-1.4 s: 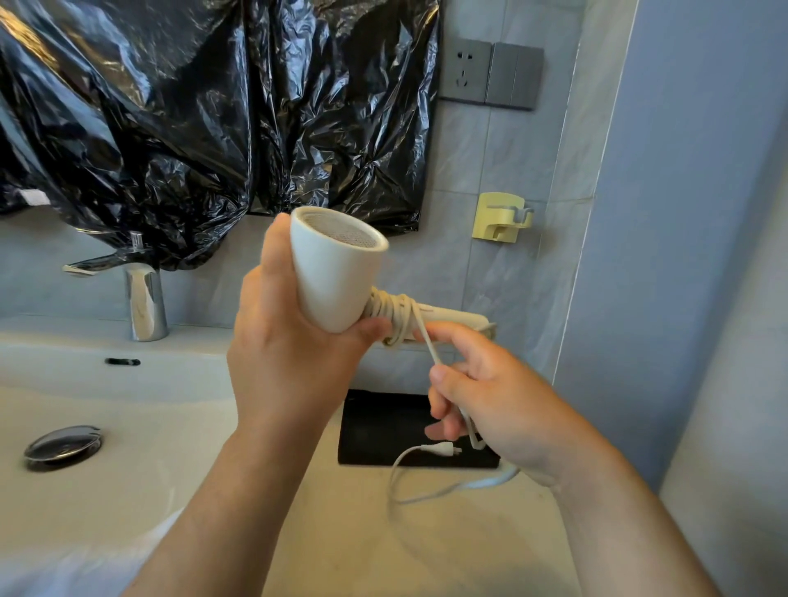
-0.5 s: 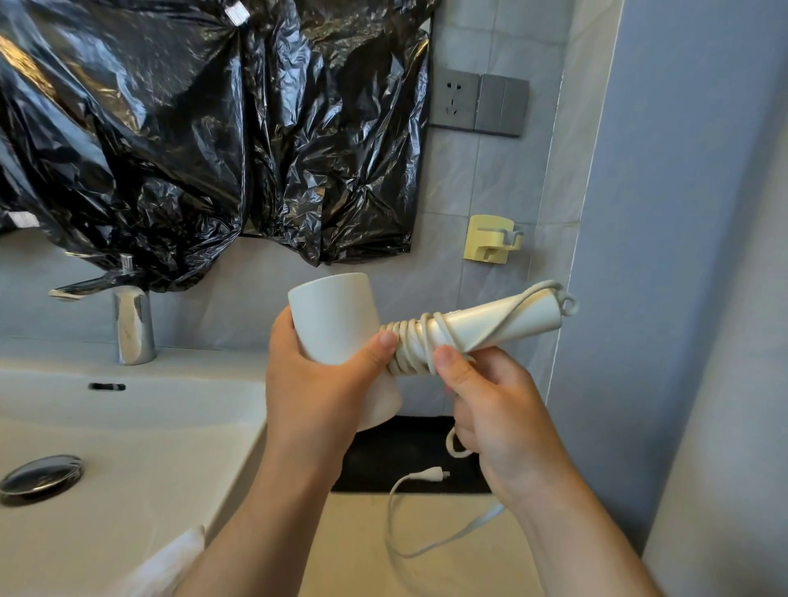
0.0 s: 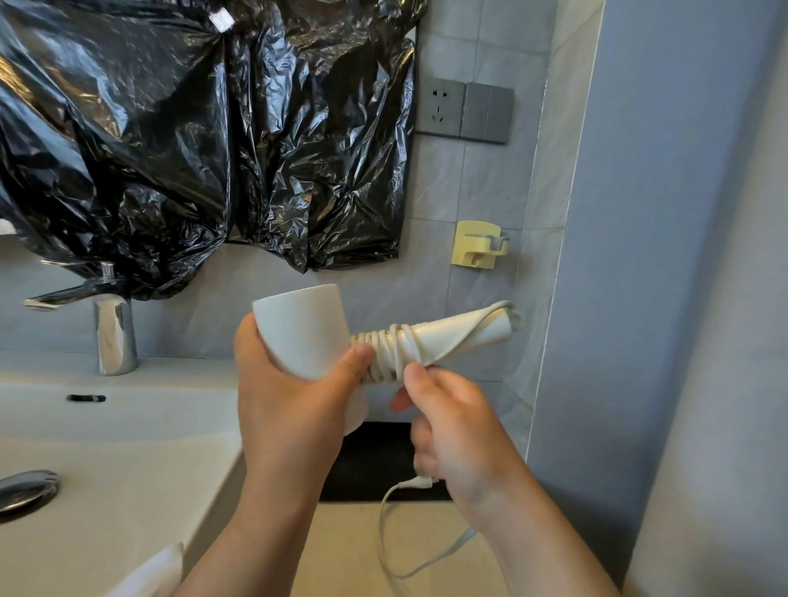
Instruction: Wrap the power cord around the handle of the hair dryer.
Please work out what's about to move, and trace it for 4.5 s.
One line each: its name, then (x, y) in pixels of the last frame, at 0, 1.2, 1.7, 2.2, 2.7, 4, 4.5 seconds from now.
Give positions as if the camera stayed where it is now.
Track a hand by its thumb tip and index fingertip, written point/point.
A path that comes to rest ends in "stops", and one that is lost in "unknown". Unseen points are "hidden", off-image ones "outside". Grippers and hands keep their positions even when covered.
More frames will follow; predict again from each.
white hair dryer with power cord: (359, 354) (398, 353) (395, 362) (428, 360) (369, 348) (381, 405) (386, 346)
left hand: (373, 344)/(289, 305) (374, 346)/(378, 333) (369, 339)/(376, 352) (431, 433)/(381, 291) (340, 339)/(343, 331) (393, 432)/(367, 316) (402, 358)/(347, 270)
right hand: (410, 362)/(397, 400) (452, 350)/(450, 348) (443, 377)/(428, 364) (477, 343)/(464, 352) (447, 366)/(416, 361) (422, 408)/(421, 400) (462, 346)/(448, 325)

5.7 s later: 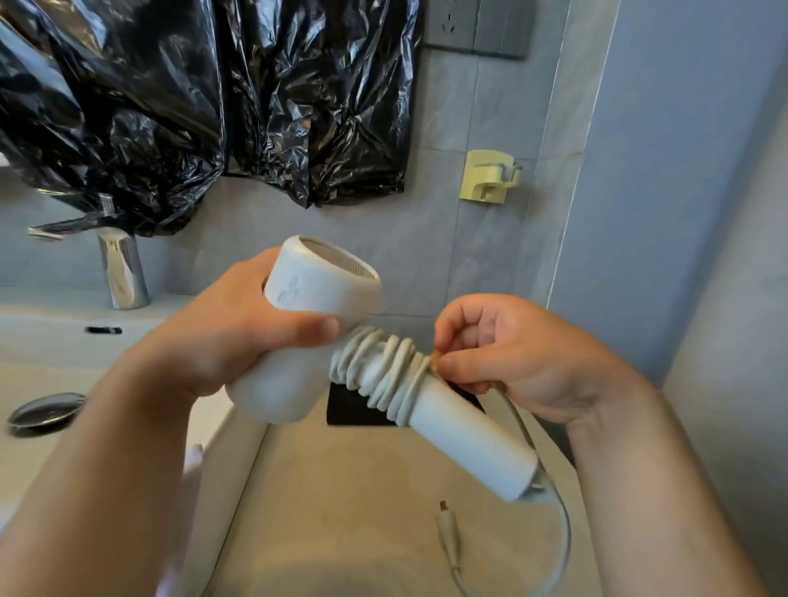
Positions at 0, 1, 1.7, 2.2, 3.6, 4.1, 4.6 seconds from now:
white hair dryer with power cord: (351, 357) (342, 246) (360, 314) (368, 360) (338, 245) (413, 308) (430, 407)
left hand: (348, 343)/(351, 275) (337, 234)/(292, 202) (346, 310)/(373, 306) (367, 362)/(370, 275) (306, 230)/(330, 243) (403, 280)/(437, 334) (433, 404)/(451, 437)
right hand: (430, 374)/(437, 353) (442, 274)/(426, 243) (468, 372)/(463, 346) (444, 385)/(433, 383) (457, 258)/(446, 272) (509, 245)/(502, 186) (481, 322)/(450, 302)

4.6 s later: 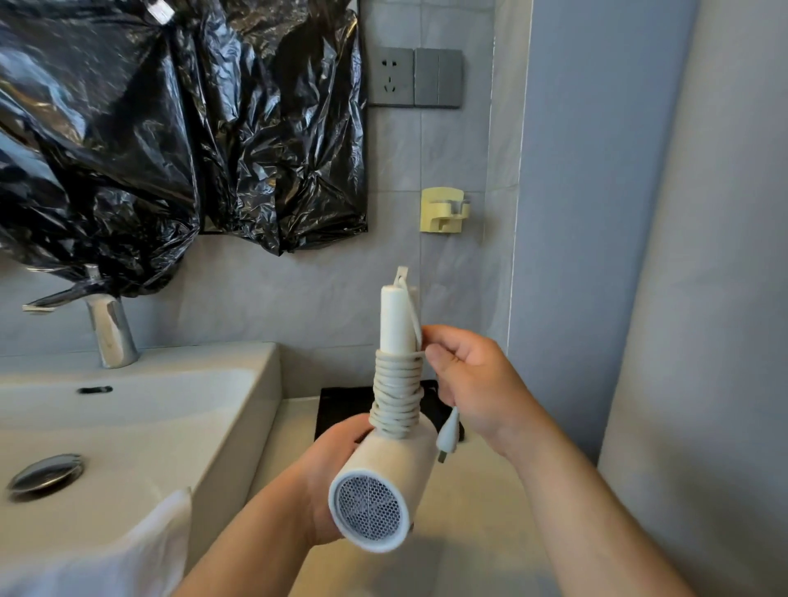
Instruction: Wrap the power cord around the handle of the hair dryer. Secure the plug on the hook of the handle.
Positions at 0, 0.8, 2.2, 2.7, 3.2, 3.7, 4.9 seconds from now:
white hair dryer with power cord: (394, 428) (371, 562) outside outside outside outside outside
left hand: (398, 426)/(418, 454) (353, 504)/(393, 539) (381, 509)/(410, 473) (400, 503)/(420, 490) (431, 529)/(423, 514) (422, 528)/(419, 512) (407, 529)/(407, 519)
right hand: (431, 348)/(400, 333) (408, 460)/(375, 448) (445, 461)/(411, 486) (406, 487)/(414, 481) (427, 461)/(421, 463) (428, 477)/(421, 488) (417, 514)/(405, 532)

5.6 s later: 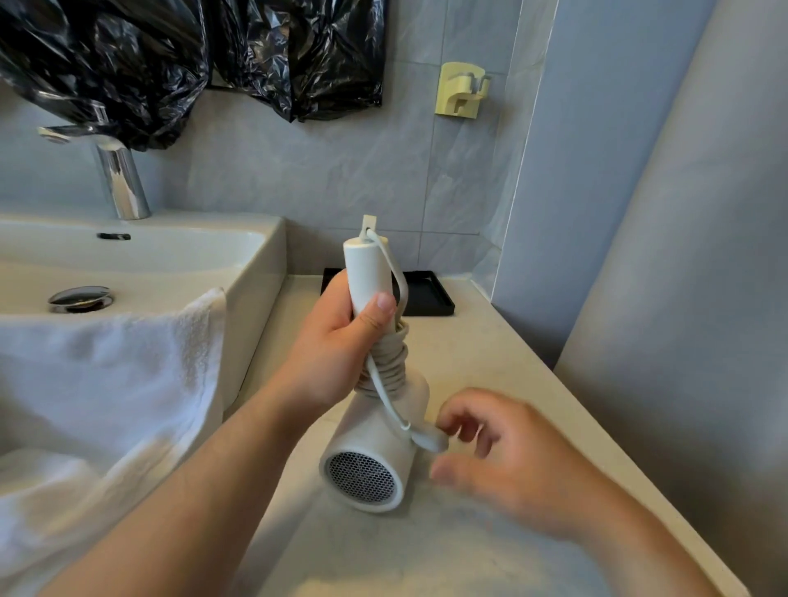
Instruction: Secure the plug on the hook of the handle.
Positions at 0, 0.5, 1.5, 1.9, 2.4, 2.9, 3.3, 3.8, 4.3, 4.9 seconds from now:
white hair dryer with power cord: (382, 391) (384, 396) (394, 397) (389, 394) (398, 394) (402, 397) (403, 399) (405, 404) (404, 403) (397, 404)
left hand: (395, 292)/(387, 307) (402, 297)/(394, 312) (393, 286)/(416, 296) (384, 290)/(412, 298) (427, 304)/(426, 295) (428, 306)/(435, 304) (433, 304)/(439, 307) (441, 297)/(436, 316) (454, 299)/(438, 311) (426, 313)/(418, 315)
right hand: (432, 470)/(433, 428) (474, 342)/(462, 304) (424, 306)/(433, 284) (423, 297)/(436, 284) (442, 322)/(442, 280) (446, 320)/(442, 296) (446, 324)/(437, 300) (454, 320)/(451, 303) (461, 324)/(464, 307) (427, 324)/(422, 315)

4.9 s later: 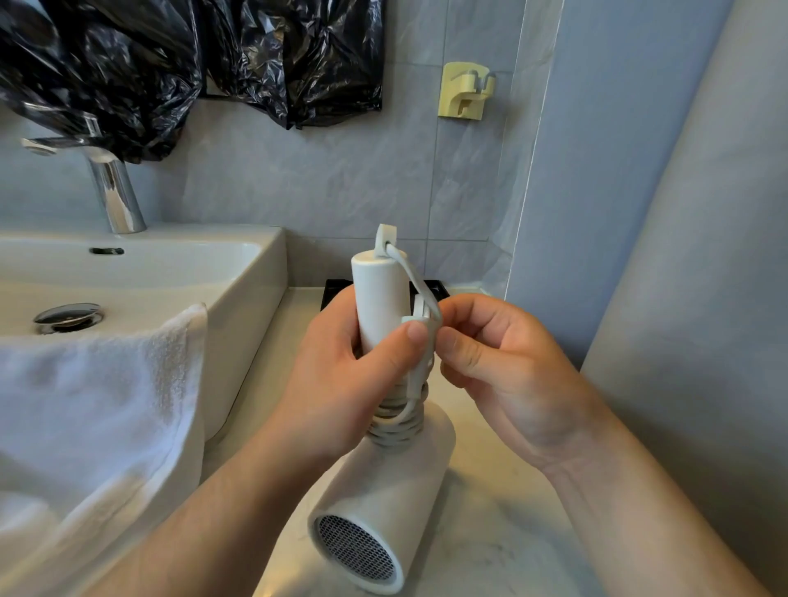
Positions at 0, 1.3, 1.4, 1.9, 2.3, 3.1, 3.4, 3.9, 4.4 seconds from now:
white hair dryer with power cord: (394, 438) (413, 445) (415, 439) (421, 438) (426, 443) (404, 446) (415, 454) (412, 453) (424, 452)
left hand: (426, 329)/(418, 330) (437, 324)/(441, 322) (430, 326)/(434, 309) (445, 327)/(439, 314) (440, 317)/(444, 327) (382, 272)/(434, 310) (410, 294)/(433, 321) (446, 344)/(449, 322) (455, 340)/(447, 327)
right hand: (429, 342)/(423, 331) (437, 352)/(436, 331) (433, 353)/(439, 326) (463, 348)/(454, 329) (448, 343)/(460, 331) (423, 356)/(435, 326) (452, 336)/(440, 318) (478, 348)/(464, 322) (465, 328)/(469, 320)

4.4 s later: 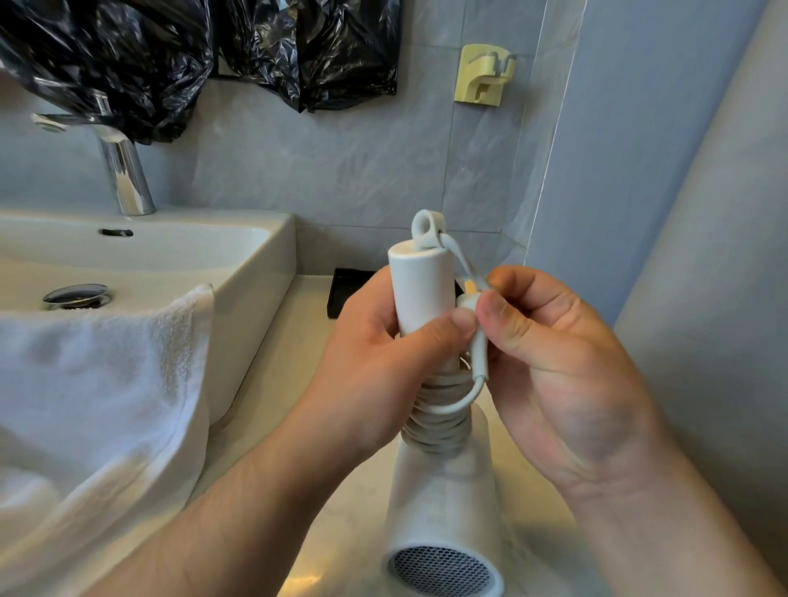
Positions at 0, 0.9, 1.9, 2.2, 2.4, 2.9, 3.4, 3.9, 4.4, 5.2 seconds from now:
white hair dryer with power cord: (437, 443) (400, 405) (440, 423) (430, 412) (438, 421) (435, 430) (431, 435) (380, 413) (361, 419) (354, 419)
left hand: (473, 327)/(464, 314) (407, 281)/(406, 279) (463, 307)/(442, 289) (424, 285)/(438, 291) (403, 288)/(439, 292) (385, 272)/(407, 299) (363, 245)/(406, 294) (295, 244)/(352, 278) (281, 245)/(342, 279) (262, 248)/(325, 275)
right hand: (486, 313)/(490, 305) (433, 325)/(418, 273) (468, 299)/(453, 289) (449, 296)/(441, 257) (455, 301)/(434, 268) (444, 305)/(432, 305) (439, 306)/(436, 316) (451, 308)/(455, 317) (394, 342)/(386, 372) (391, 349)/(374, 334)

